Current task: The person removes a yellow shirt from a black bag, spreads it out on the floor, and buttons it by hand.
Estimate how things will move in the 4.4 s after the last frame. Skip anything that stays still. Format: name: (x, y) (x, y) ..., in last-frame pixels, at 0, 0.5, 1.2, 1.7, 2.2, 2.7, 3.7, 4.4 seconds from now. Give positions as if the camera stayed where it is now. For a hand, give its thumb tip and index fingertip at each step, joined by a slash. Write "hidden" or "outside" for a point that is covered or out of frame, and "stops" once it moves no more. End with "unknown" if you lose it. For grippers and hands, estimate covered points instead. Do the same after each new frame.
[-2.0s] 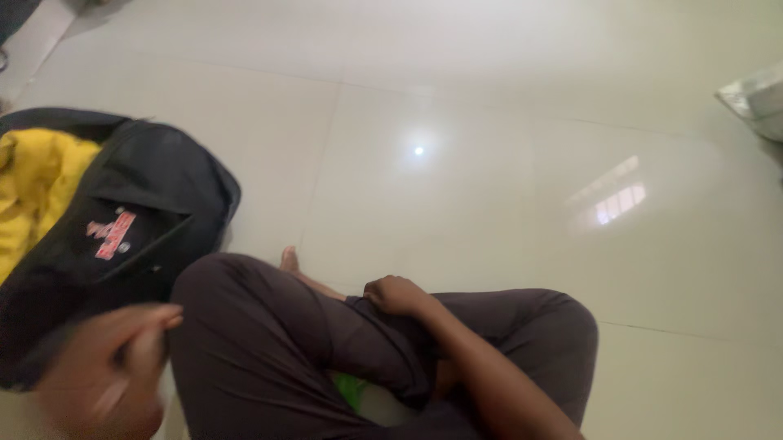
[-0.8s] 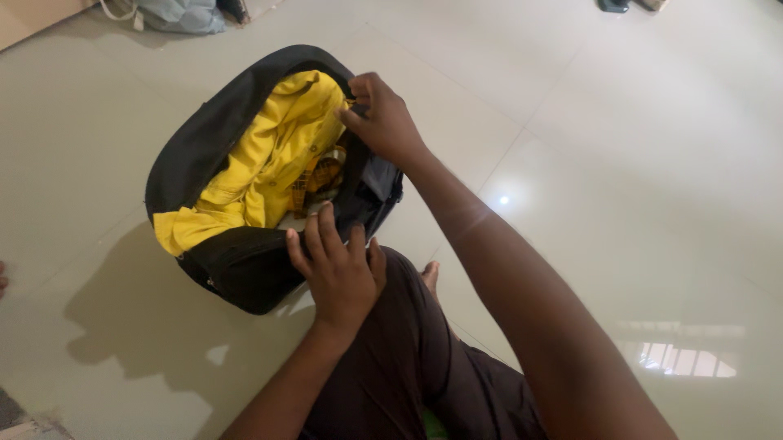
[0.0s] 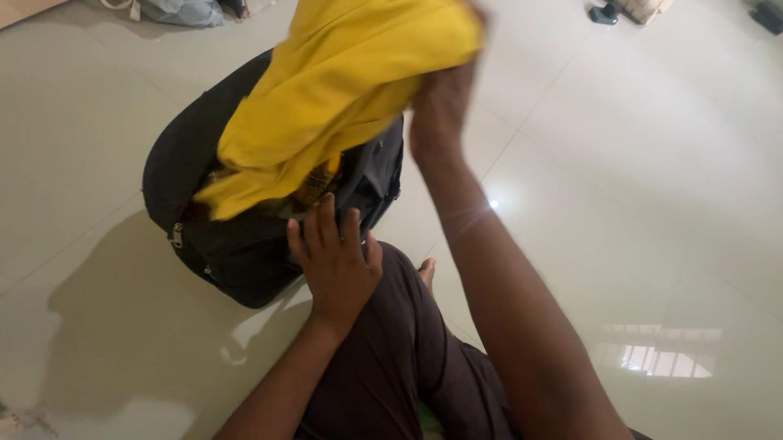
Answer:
yellow button-up shirt: (349, 86) (605, 259) (504, 333) (501, 359) (473, 364) (478, 363) (522, 272) (518, 263)
black duffel bag: (272, 189) (243, 166) (243, 166) (243, 166) (231, 157) (346, 141) (337, 133) (337, 133)
left hand: (367, 230)/(350, 209) (430, 241)/(407, 195) (509, 242)/(524, 219) (476, 304)/(472, 264) (181, 184)/(183, 182) (272, 154)/(276, 149) (387, 201)/(403, 149) (442, 241)/(450, 218)
right hand: (438, 43)/(451, 13) (656, 177)/(738, 156) outside/(480, 387) (518, 335)/(521, 315) (491, 351)/(485, 339) (484, 342)/(488, 330) (477, 360)/(506, 320) (534, 333)/(537, 329)

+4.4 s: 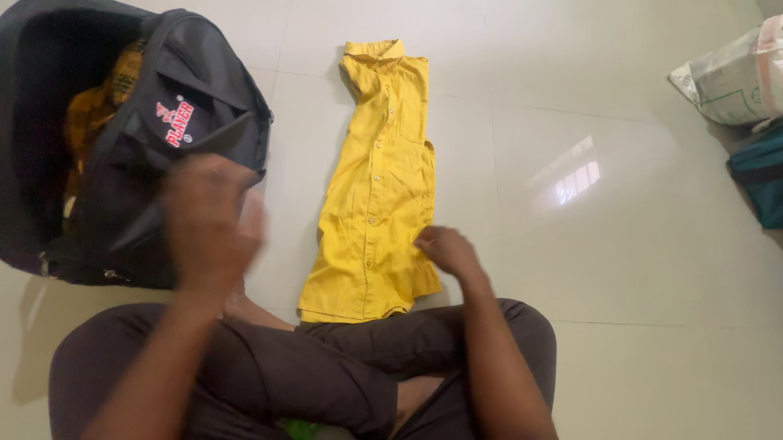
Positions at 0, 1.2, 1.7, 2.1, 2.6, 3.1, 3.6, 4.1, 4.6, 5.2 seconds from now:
yellow button-up shirt: (379, 189) (375, 175) (385, 172) (384, 171) (417, 156) (433, 154) (386, 181) (387, 174) (380, 180) (377, 193)
left hand: (251, 202)/(239, 177) (311, 225)/(307, 224) (352, 216)/(358, 220) (344, 201)/(376, 205) (417, 237)/(411, 220) (309, 204)/(308, 199) (344, 196)/(325, 187) (375, 187)/(372, 188) (340, 171)/(350, 173) (337, 194)/(333, 198)
right hand: (416, 245)/(421, 240) (476, 212)/(476, 195) (385, 216)/(372, 207) (375, 235)/(384, 216) (453, 175)/(438, 166) (496, 173)/(499, 167) (403, 276)/(402, 264) (385, 214)/(404, 195) (405, 206)/(392, 205) (408, 224)/(408, 221)

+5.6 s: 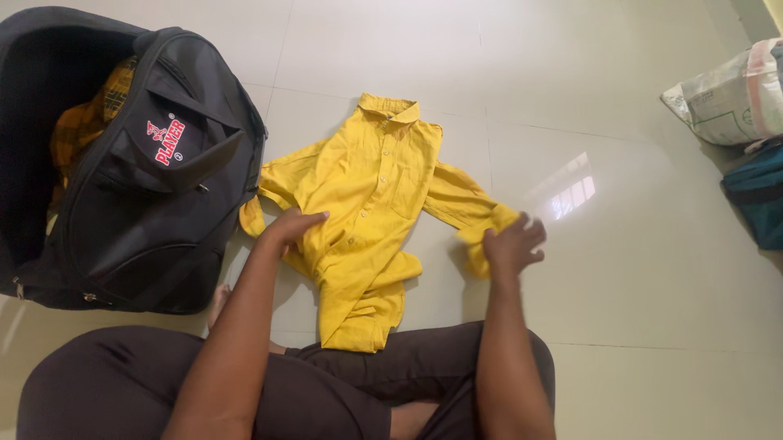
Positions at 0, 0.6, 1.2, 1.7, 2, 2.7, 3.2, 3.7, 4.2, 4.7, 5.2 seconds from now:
yellow button-up shirt: (369, 210) (379, 204) (381, 212) (383, 210) (373, 215) (388, 182) (367, 177) (369, 175) (367, 176) (365, 203) (361, 200)
left hand: (326, 213)/(315, 216) (327, 217)/(331, 206) (340, 239)/(351, 223) (324, 203)/(323, 212) (301, 209)/(280, 193) (390, 176)/(384, 151) (329, 240)/(302, 240) (330, 275)/(317, 268) (282, 232)/(278, 234) (302, 282)/(263, 258) (391, 284)/(377, 252)
right hand: (492, 227)/(526, 213) (427, 219)/(428, 212) (411, 230)/(404, 225) (447, 212)/(415, 207) (436, 230)/(454, 227) (429, 257)/(445, 251) (427, 265)/(428, 246) (443, 238)/(440, 243) (452, 230)/(450, 233) (418, 288)/(428, 274) (409, 291)/(403, 280)

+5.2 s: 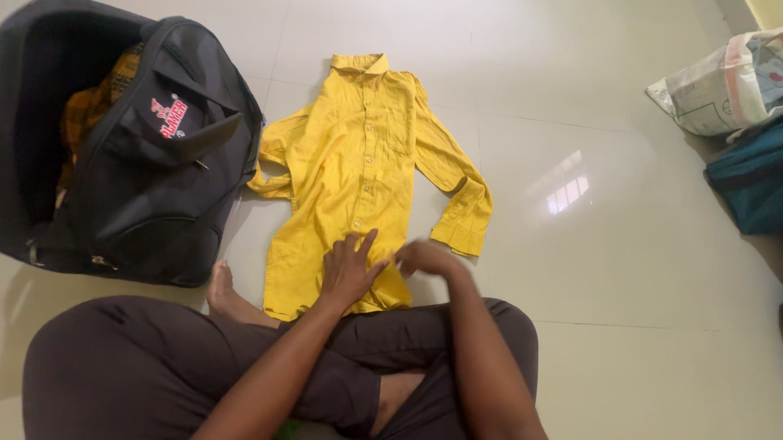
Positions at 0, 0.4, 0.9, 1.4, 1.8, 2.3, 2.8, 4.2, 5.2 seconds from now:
left hand: (385, 264)/(372, 234) (365, 260)/(360, 239) (362, 250)/(351, 229) (355, 254)/(347, 255) (355, 285)/(345, 276) (352, 261)/(350, 261) (337, 280)/(333, 269) (359, 260)/(363, 254) (374, 265)/(371, 253)
right hand: (403, 273)/(398, 264) (452, 201)/(470, 189) (486, 174)/(501, 160) (411, 218)/(413, 217) (380, 278)/(385, 270) (367, 274)/(373, 266) (380, 289)/(391, 284) (368, 272)/(385, 263) (382, 265)/(383, 267)

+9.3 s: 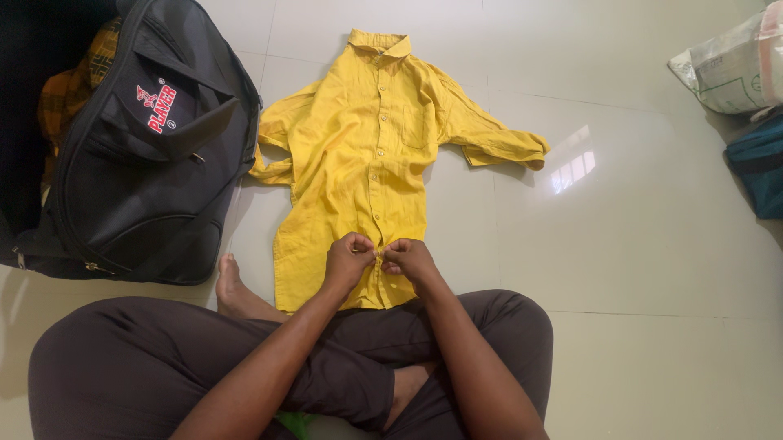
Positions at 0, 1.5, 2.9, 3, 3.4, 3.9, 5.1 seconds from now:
left hand: (375, 251)/(371, 247) (374, 280)/(357, 232) (362, 252)/(358, 236) (365, 251)/(362, 240) (369, 253)/(366, 246) (372, 258)/(368, 251) (375, 252)/(372, 246)
right hand: (384, 251)/(386, 253) (394, 257)/(412, 207) (384, 247)/(393, 242) (374, 253)/(387, 246) stops

